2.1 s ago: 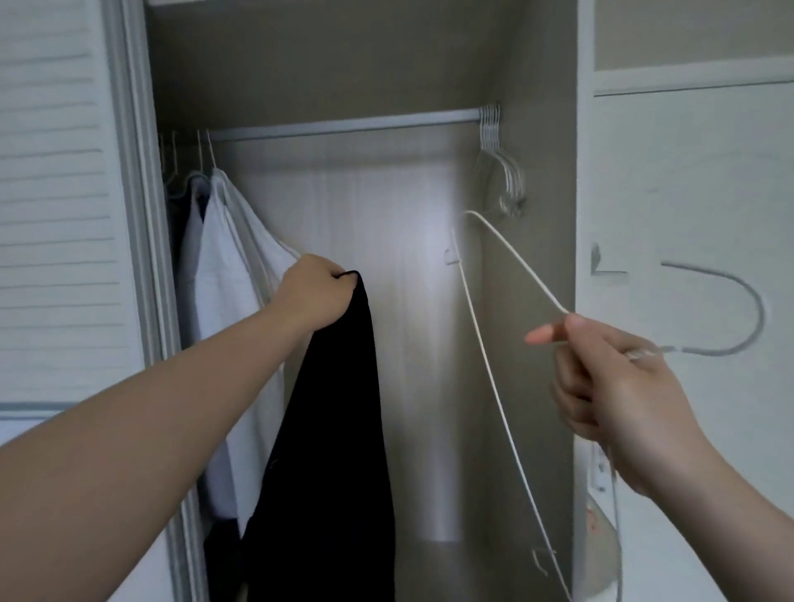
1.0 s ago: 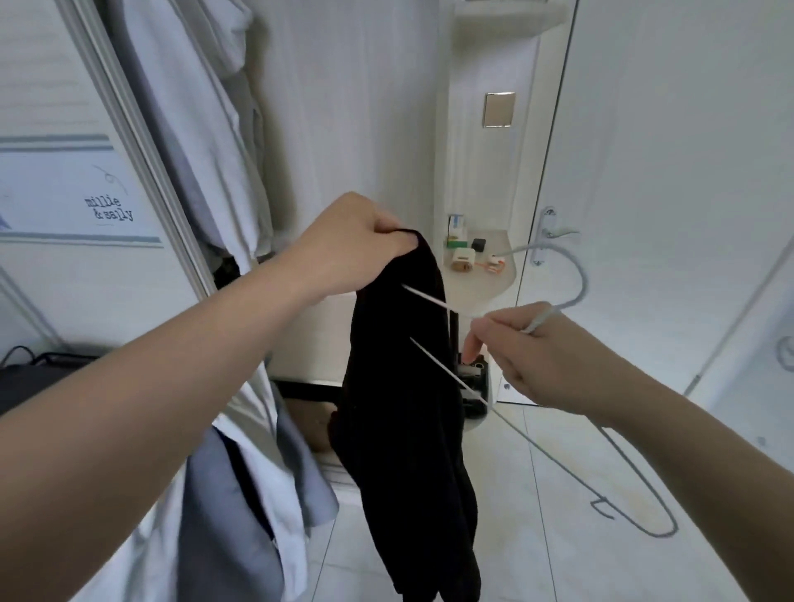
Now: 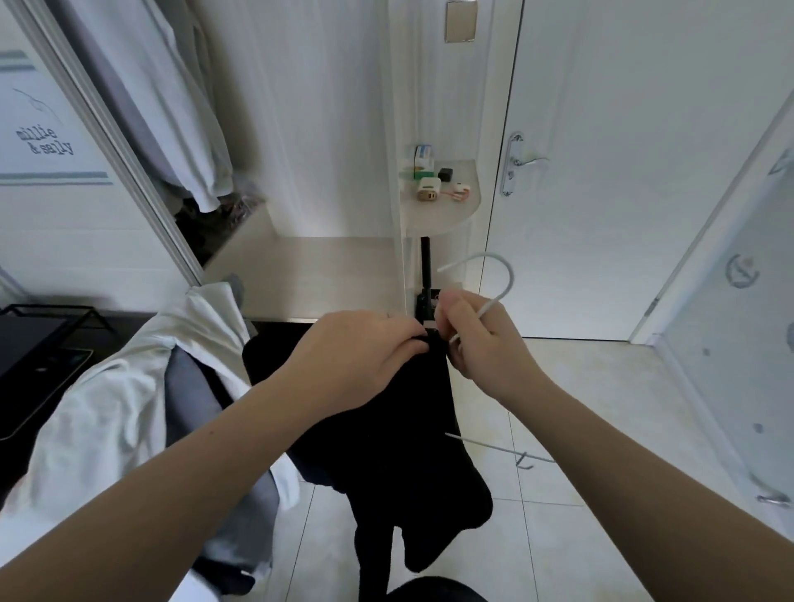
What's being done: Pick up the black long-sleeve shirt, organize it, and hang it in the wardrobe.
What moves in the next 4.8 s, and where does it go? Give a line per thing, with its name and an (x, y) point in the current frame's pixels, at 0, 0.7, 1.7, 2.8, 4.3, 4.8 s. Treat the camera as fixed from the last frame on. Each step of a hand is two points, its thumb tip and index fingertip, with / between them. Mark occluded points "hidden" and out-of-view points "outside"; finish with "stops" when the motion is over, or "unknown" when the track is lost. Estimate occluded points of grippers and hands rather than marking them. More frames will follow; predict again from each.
black long-sleeve shirt: (391, 441) (356, 464) (356, 448) (399, 462) (383, 470) (375, 443)
white wire hanger: (471, 317) (360, 319) (289, 366) (413, 368) (375, 362) (366, 332)
left hand: (422, 336)/(423, 335) (333, 344)/(342, 351) (260, 387)/(278, 383) (287, 375)/(297, 371) (290, 371)/(301, 361) (281, 356)/(288, 350)
right hand: (445, 291)/(451, 332) (392, 455)/(400, 461) (469, 397)/(465, 394) (424, 362)/(417, 376) (392, 364)/(383, 382) (436, 387)/(433, 372)

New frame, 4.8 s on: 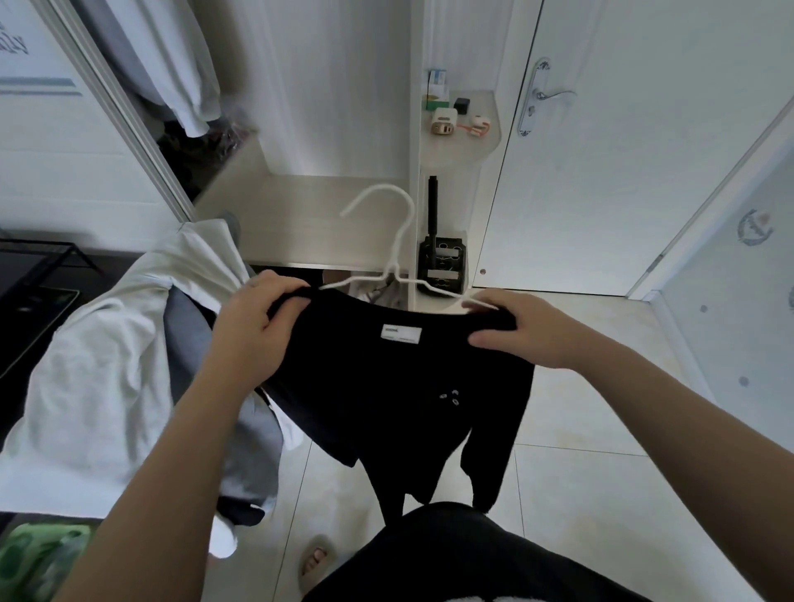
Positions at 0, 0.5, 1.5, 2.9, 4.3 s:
black long-sleeve shirt: (403, 391) (386, 372) (420, 360) outside outside
white wire hanger: (393, 273) (367, 265) (412, 195) outside outside
left hand: (299, 297)/(306, 291) (271, 293)/(285, 278) (275, 248)/(293, 237) outside outside
right hand: (468, 335)/(465, 319) (519, 277)/(518, 285) (515, 246)/(517, 266) outside outside

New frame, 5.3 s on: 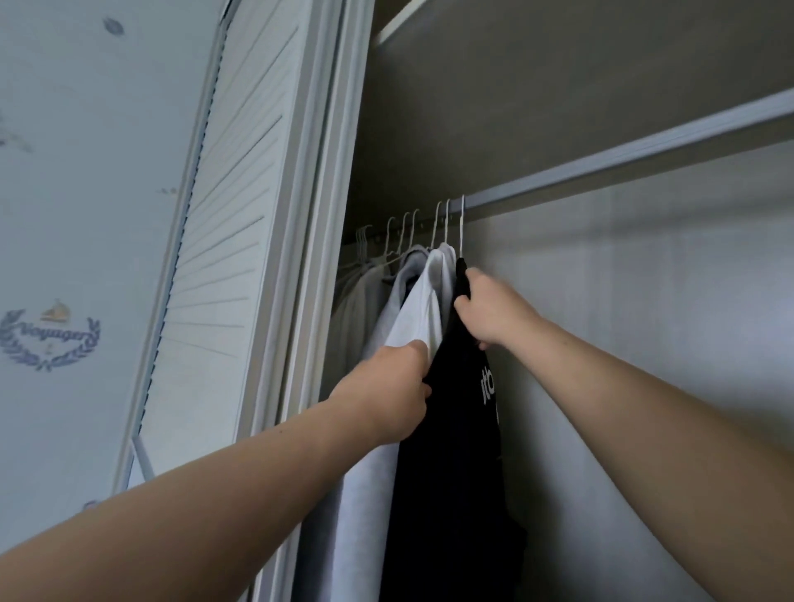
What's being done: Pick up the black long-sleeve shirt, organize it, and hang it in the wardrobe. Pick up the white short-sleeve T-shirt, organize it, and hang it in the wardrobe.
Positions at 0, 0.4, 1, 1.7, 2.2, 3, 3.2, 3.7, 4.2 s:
black long-sleeve shirt: (453, 472) (460, 501) hidden hidden hidden hidden hidden hidden hidden
right hand: (465, 292)/(466, 288) (445, 306)/(461, 281) unknown

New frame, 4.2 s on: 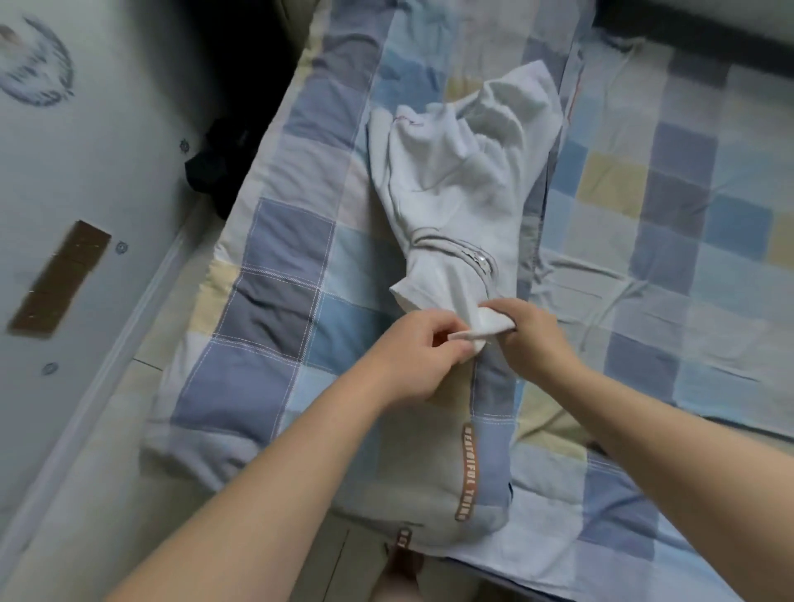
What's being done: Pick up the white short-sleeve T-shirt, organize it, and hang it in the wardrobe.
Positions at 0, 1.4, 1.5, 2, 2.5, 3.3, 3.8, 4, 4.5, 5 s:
white T-shirt with red lettering: (462, 205) outside outside outside outside outside outside outside outside outside

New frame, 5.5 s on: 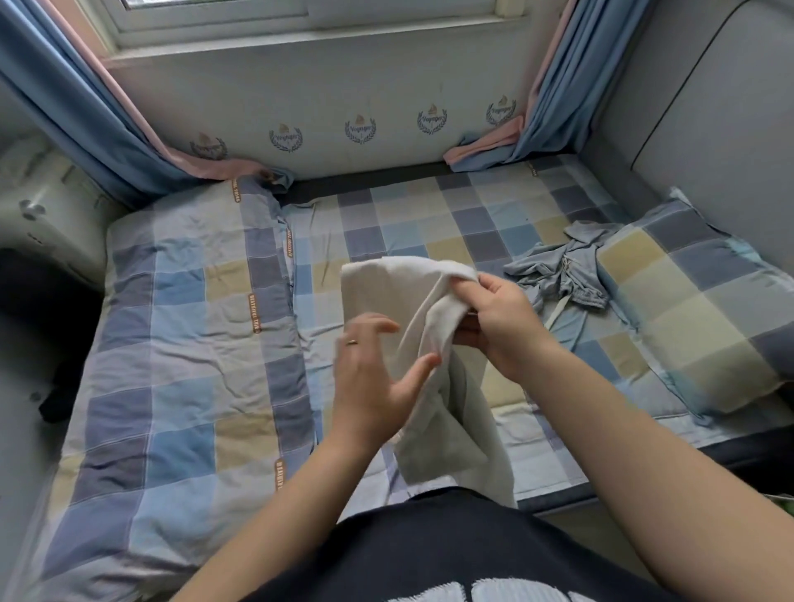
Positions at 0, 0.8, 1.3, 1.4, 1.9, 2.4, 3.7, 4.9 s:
white T-shirt with red lettering: (440, 372) (399, 397) (396, 391) (404, 383) (439, 352) (378, 434) (247, 503) hidden
left hand: (436, 356)/(397, 329) (382, 324)/(396, 332) (366, 303)/(378, 316) (354, 295)/(374, 318) (412, 380)/(415, 357) (385, 347)/(393, 359) (255, 402)/(269, 411) unknown
right hand: (454, 282)/(443, 287) (416, 408)/(420, 370) (418, 338)/(425, 346) (428, 321)/(425, 334) (462, 254)/(437, 259) (415, 386)/(414, 331) (344, 459)/(333, 467) unknown

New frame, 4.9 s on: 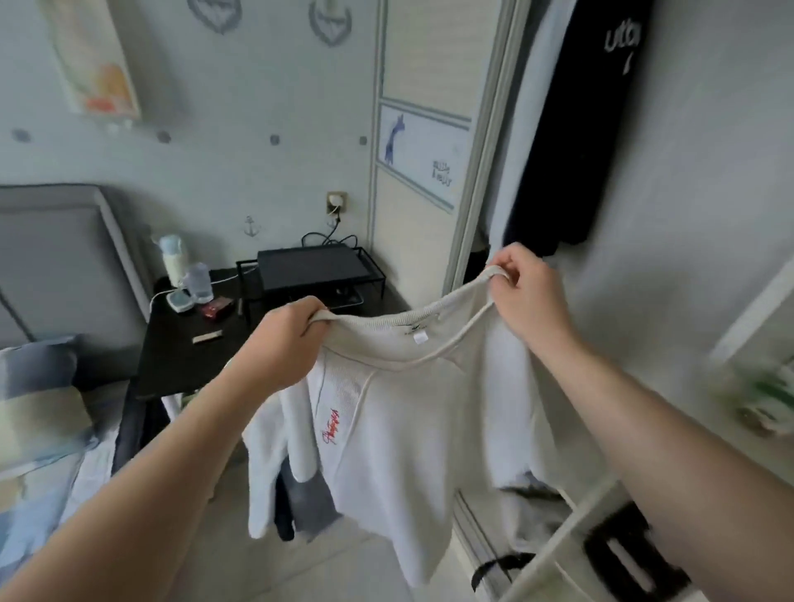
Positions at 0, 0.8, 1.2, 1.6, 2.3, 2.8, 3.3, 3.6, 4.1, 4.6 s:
white T-shirt with red lettering: (409, 428) (565, 88) (686, 63) (726, 43) (728, 30) (669, 99) (573, 232) (540, 291) (512, 413) (471, 580)
white wire hanger: hidden hidden hidden hidden outside outside outside outside (722, 464) (667, 571)
left hand: (321, 316)/(328, 332) outside outside outside outside outside (689, 25)/(671, 44) (651, 111)/(623, 132) (641, 245)/(652, 267) (691, 512)/(692, 541)
right hand: (497, 277)/(489, 275) outside outside outside outside outside outside outside (743, 495)/(694, 454) (686, 590)/(644, 566)

